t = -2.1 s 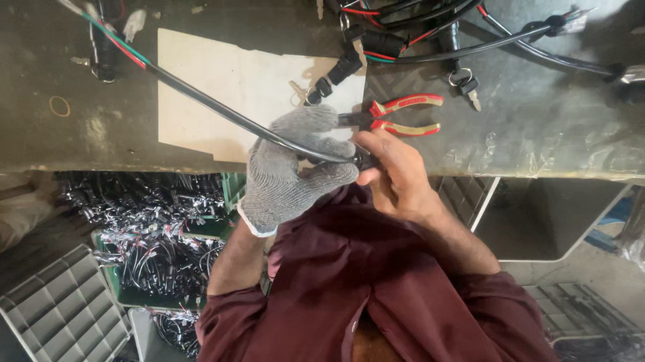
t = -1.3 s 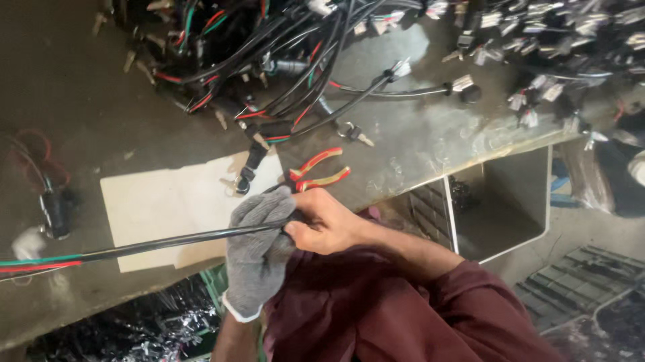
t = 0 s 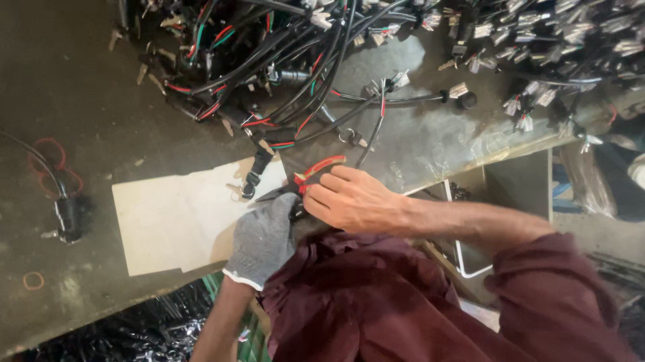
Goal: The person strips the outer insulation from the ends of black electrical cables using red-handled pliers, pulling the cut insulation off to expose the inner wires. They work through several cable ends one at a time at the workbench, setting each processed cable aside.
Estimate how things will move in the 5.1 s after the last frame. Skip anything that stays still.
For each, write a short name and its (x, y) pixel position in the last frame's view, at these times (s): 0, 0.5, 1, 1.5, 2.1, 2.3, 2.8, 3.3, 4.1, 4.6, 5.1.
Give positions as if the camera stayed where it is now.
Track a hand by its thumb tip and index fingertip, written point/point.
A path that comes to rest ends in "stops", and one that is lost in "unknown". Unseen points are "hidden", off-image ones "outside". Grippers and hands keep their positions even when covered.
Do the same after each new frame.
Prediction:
red-handled pliers: (300, 183) (301, 185) (302, 186) (322, 196) (315, 203) (320, 207) (321, 217) (326, 215) (322, 190) stops
black cable with key switch: (348, 176) (286, 134) (256, 163) (288, 190) (271, 189) (283, 192) (299, 182) (304, 197) (58, 156) stops
black cable with key switch: (294, 144) (294, 144) (294, 144) (294, 144) (294, 144) (294, 144) (294, 144) (294, 144) (323, 125) (326, 139) (260, 272)
left hand: (297, 222)/(289, 195) (281, 216)/(280, 194) (271, 220)/(269, 210) (312, 238)/(279, 196) (300, 238)/(256, 196) (305, 234)/(263, 203) (295, 234)/(271, 207) (313, 260)/(293, 207) (268, 195)/(228, 159) (284, 212)/(282, 193) (220, 263)/(225, 245)
right hand: (325, 211)/(316, 200) (297, 200)/(283, 183) (307, 200)/(307, 168) (307, 206)/(306, 189) (312, 207)/(304, 188) (312, 209)/(315, 193) (317, 225)/(318, 205) (302, 224)/(307, 204) (306, 162)/(298, 151) (318, 167)/(298, 181) (286, 288)/(273, 271)

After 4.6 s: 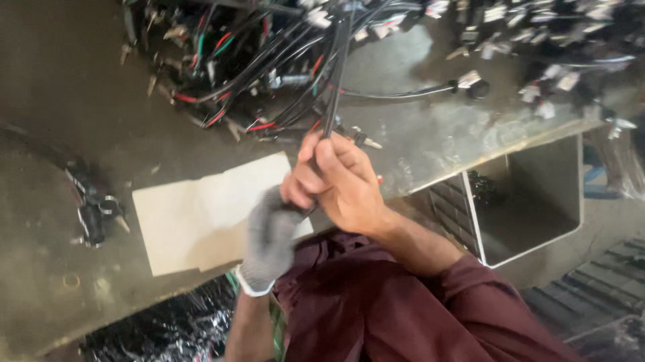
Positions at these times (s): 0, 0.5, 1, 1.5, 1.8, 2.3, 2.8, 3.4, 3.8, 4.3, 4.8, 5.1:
red-handled pliers: (328, 188) (328, 188) (328, 188) (328, 188) (328, 188) (328, 188) (328, 188) (328, 188) (328, 188) (328, 188) (349, 184) (321, 196)
black cable with key switch: (324, 141) (268, 272) (343, 268) (264, 201) (246, 239) (246, 264) (232, 255) (236, 262) (233, 266) (218, 188) (295, 180) (287, 201)
left hand: (288, 212)/(286, 194) (227, 264)/(232, 246) (346, 300)/(355, 294) (271, 244)/(292, 233) (288, 225)/(281, 213) (310, 239)/(293, 224) (295, 243)/(280, 225) (298, 250)/(296, 219) (311, 254)/(311, 247) (266, 227)/(270, 203) (296, 230)/(304, 201) (281, 239)/(279, 196)
right hand: (314, 170)/(297, 184) (292, 286)/(279, 270) (374, 295)/(343, 293) (320, 183)/(294, 163) (306, 235)/(298, 207) (310, 232)/(296, 207) (302, 250)/(288, 220) (301, 241)/(293, 235) (318, 257)/(310, 257) (320, 236)/(309, 185) (332, 201)/(331, 190) (317, 197)/(307, 186)

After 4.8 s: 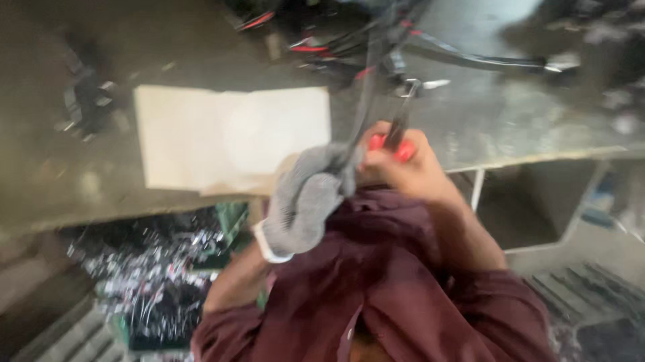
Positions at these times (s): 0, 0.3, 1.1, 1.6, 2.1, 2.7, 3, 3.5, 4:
red-handled pliers: (391, 145) (360, 151) (360, 168) (354, 180) (372, 180) (364, 144) stops
black cable with key switch: (361, 126) (357, 148) (344, 142) (356, 138) (375, 160) (76, 72) (90, 50) stops
black cable with key switch: (382, 56) (382, 56) (382, 56) (382, 56) (382, 56) (381, 62) (420, 84) (407, 162) (301, 218)
left hand: (329, 182)/(344, 152) (314, 189)/(319, 138) (341, 193)/(309, 147) (328, 190)/(312, 150) (349, 227)/(343, 163) (188, 141)/(142, 122) (346, 156)/(330, 103) (332, 203)/(345, 203) (274, 260)/(311, 244)
right hand: (367, 159)/(367, 147) (352, 150)/(349, 135) (350, 175)/(361, 158) (341, 187)/(356, 165) (346, 179)/(359, 162) (371, 85)/(368, 57) (386, 113)/(387, 106) (379, 215)/(359, 217) (315, 244)/(325, 232)

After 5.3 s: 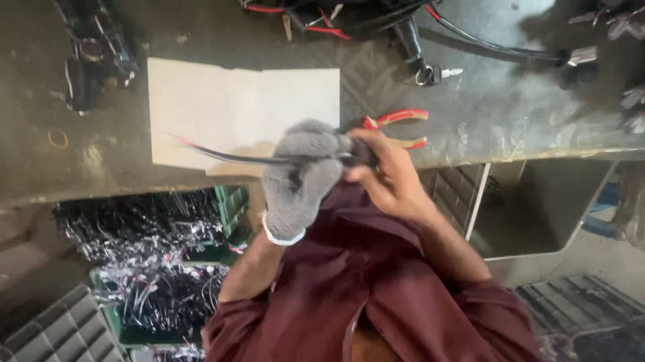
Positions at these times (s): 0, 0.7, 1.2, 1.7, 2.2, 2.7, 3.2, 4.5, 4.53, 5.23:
red-handled pliers: (378, 129) (378, 129) (378, 129) (378, 129) (378, 129) (411, 120) (378, 140) (376, 157) (362, 146) (355, 98)
black cable with key switch: (287, 161) (290, 150) (299, 130) (299, 181) (346, 76) (350, 87) (375, 107) (380, 134) (385, 146) (78, 74)
left hand: (340, 161)/(327, 134) (352, 162)/(341, 128) (348, 157)/(343, 134) (355, 202)/(366, 165) (356, 136)/(362, 103) (334, 137)/(344, 122) (327, 148)/(331, 105) (349, 189)/(346, 130) (352, 193)/(355, 135) (141, 93)/(43, 59)
right hand: (353, 171)/(353, 141) (356, 161)/(348, 135) (358, 158)/(346, 151) (358, 190)/(322, 167) (361, 155)/(373, 109) (379, 146)/(403, 116) (352, 132)/(373, 116) (352, 150)/(364, 131) (352, 152)/(363, 132) (329, 91)/(338, 39)

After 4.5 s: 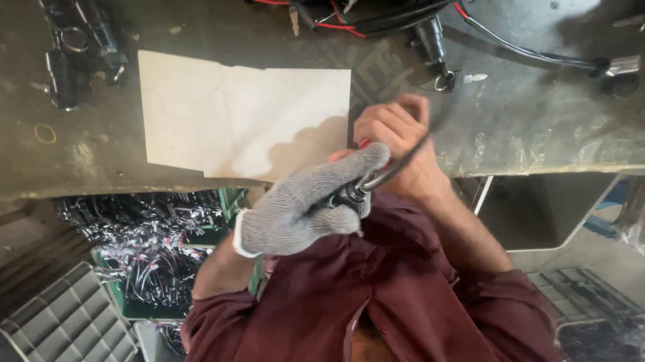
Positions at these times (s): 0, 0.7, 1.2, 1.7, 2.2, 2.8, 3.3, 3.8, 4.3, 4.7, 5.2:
red-handled pliers: (371, 153) (371, 105) stops
black cable with key switch: (398, 164) (57, 73) (56, 40) stops
black cable with key switch: hidden hidden (332, 118) (349, 162) (335, 164) (433, 204) (288, 151) (272, 145) (279, 168) (285, 149) (295, 143)
left hand: (359, 211)/(366, 150) (129, 100)/(14, 59) (316, 128)/(284, 67) (356, 170)/(356, 147) (295, 163)/(325, 147) (395, 223)/(408, 190) (354, 177)/(332, 140) (338, 172)/(322, 146) (356, 170)/(342, 144) (355, 165)/(347, 144) (347, 166)/(341, 138)
right hand: (360, 156)/(373, 137) (338, 95)/(353, 39) (394, 71)/(378, 58) (365, 174)/(351, 181) (374, 170)/(379, 147) (561, 219)/(602, 135) (362, 161)/(353, 125) (351, 174)/(356, 130) (355, 173)/(355, 134) (347, 173)/(358, 131) (357, 160)/(351, 139)

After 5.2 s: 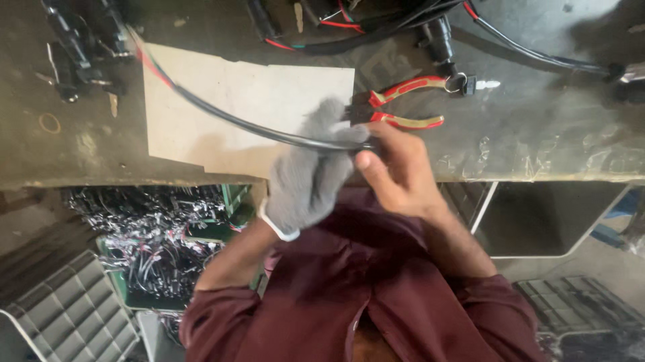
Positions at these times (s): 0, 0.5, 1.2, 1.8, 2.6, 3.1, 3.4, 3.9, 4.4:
red-handled pliers: (378, 108) (378, 108) (378, 108) (429, 138) (384, 155) (390, 152) (381, 155) (375, 148) (386, 103)
black cable with key switch: (297, 141) (309, 148) (333, 75) (398, 112) (382, 119) (401, 106) (400, 109) (383, 135) (52, 21)
left hand: (349, 166)/(344, 138) (374, 204)/(387, 158) (342, 144)/(354, 112) (351, 162)/(371, 130) (359, 181)/(338, 121) (348, 162)/(340, 122) (355, 185)/(346, 119) (356, 184)/(350, 118) (136, 74)/(32, 17)
right hand: (359, 160)/(354, 139) (375, 176)/(356, 163) (359, 174)/(386, 117) (395, 152)/(386, 134) (370, 154)/(375, 131) (385, 156)/(396, 138) (365, 150)/(383, 135) (362, 160)/(371, 134) (348, 133)/(389, 75)

